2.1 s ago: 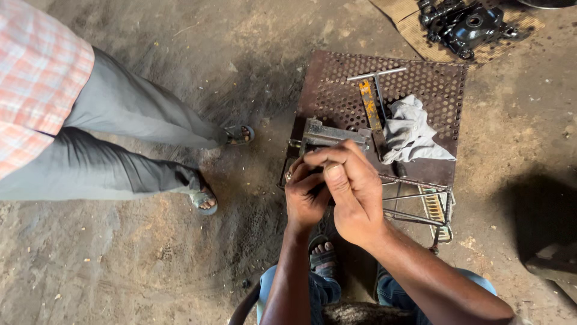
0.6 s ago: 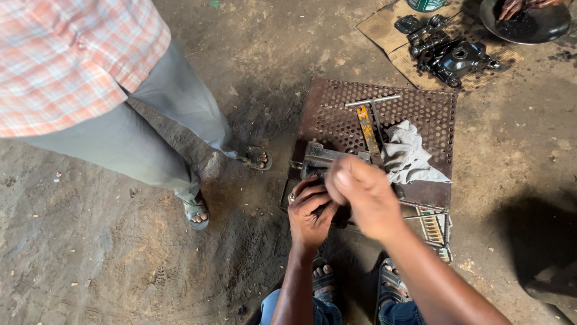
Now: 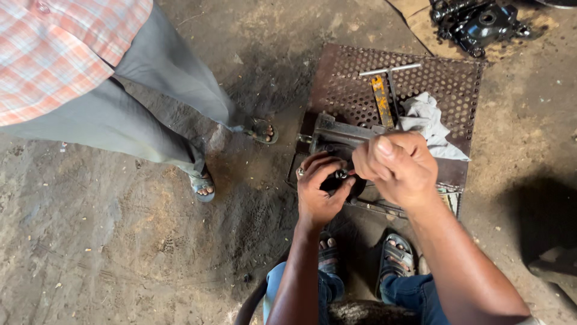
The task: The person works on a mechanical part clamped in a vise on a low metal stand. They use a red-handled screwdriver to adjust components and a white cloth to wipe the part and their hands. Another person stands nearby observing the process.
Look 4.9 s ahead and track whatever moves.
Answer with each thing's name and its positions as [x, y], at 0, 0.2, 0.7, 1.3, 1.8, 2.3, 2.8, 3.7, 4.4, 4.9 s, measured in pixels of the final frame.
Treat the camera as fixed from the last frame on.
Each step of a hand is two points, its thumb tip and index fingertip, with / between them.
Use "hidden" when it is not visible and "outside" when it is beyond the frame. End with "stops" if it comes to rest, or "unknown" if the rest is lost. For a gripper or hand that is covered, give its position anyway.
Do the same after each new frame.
red-handled screwdriver: [352, 172] [352, 172] [352, 171] [352, 169] [357, 162] hidden hidden hidden [441, 136] [445, 125]
left hand: [351, 180]/[341, 165] [350, 179]/[341, 168] [351, 179]/[341, 170] [347, 177]/[344, 169] [349, 177]/[346, 169] [350, 179]/[343, 169] [350, 179]/[342, 169] [316, 167]/[313, 159] [341, 187]/[342, 171] [347, 180]/[340, 171]
right hand: [389, 144]/[391, 176] [374, 140]/[363, 162] [378, 151]/[349, 153] [378, 151]/[368, 164] [366, 146]/[346, 145] [379, 150]/[381, 175] [384, 149]/[358, 163] [422, 131]/[411, 122] [421, 109]/[433, 94] [427, 101]/[433, 96]

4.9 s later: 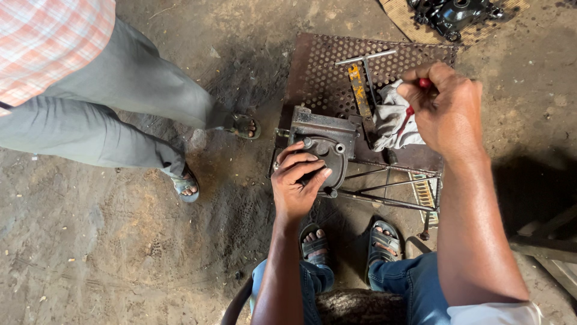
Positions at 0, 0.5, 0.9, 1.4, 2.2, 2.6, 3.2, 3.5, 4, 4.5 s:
red-handled screwdriver: [411, 109] [374, 98] [353, 107] stops
left hand: [329, 171]/[322, 162] [325, 174]/[326, 161] [329, 169]/[328, 161] [329, 169]/[320, 154] [331, 169]/[327, 159] [334, 166]/[324, 163] [333, 167]/[329, 159] [335, 168]/[327, 159] [336, 166]/[316, 173] [336, 168]/[332, 160]
right hand: [402, 85]/[408, 80] [386, 104]/[391, 101] [366, 133]/[369, 118] [374, 127]/[382, 123] [349, 149]/[347, 142] [348, 148]/[347, 141] [348, 148]/[348, 141] [348, 149]/[348, 142] [348, 149]/[348, 142] [418, 129]/[421, 123]

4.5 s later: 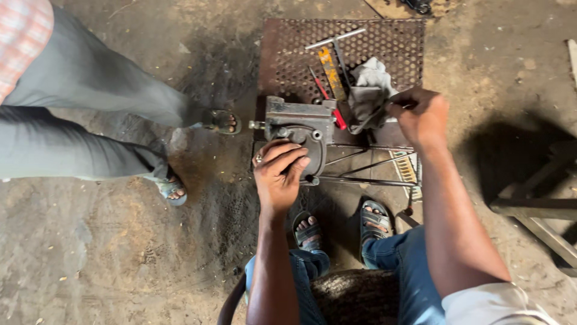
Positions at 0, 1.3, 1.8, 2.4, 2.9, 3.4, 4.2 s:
white cloth: [371, 90] [379, 62] [374, 65] stops
left hand: [309, 157]/[304, 149] [308, 155]/[300, 150] [309, 155]/[298, 151] [289, 154]/[284, 146] stops
right hand: [391, 107]/[394, 101] [385, 102]/[396, 90] [388, 109]/[386, 100] [324, 139]/[316, 129] [315, 139]/[320, 128] [315, 136]/[324, 129] [310, 136]/[323, 130]

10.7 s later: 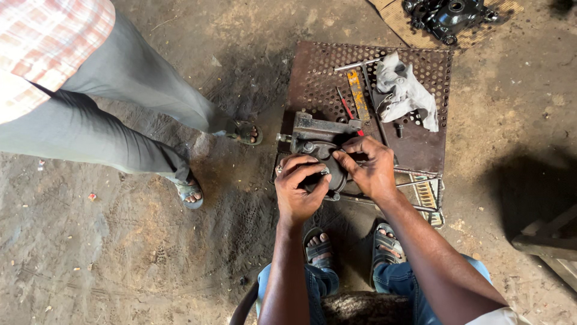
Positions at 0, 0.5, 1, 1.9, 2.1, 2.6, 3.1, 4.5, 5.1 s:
left hand: [327, 176]/[322, 166] [327, 177]/[323, 168] [326, 178]/[321, 168] [306, 155]/[299, 144] [314, 150]/[303, 141] [310, 149]/[308, 140] stops
right hand: [337, 154]/[346, 149] [340, 156]/[344, 146] [337, 156]/[345, 152] [375, 122]/[372, 139] [389, 117]/[386, 133] [346, 146]/[348, 145] [338, 153]/[338, 148] stops

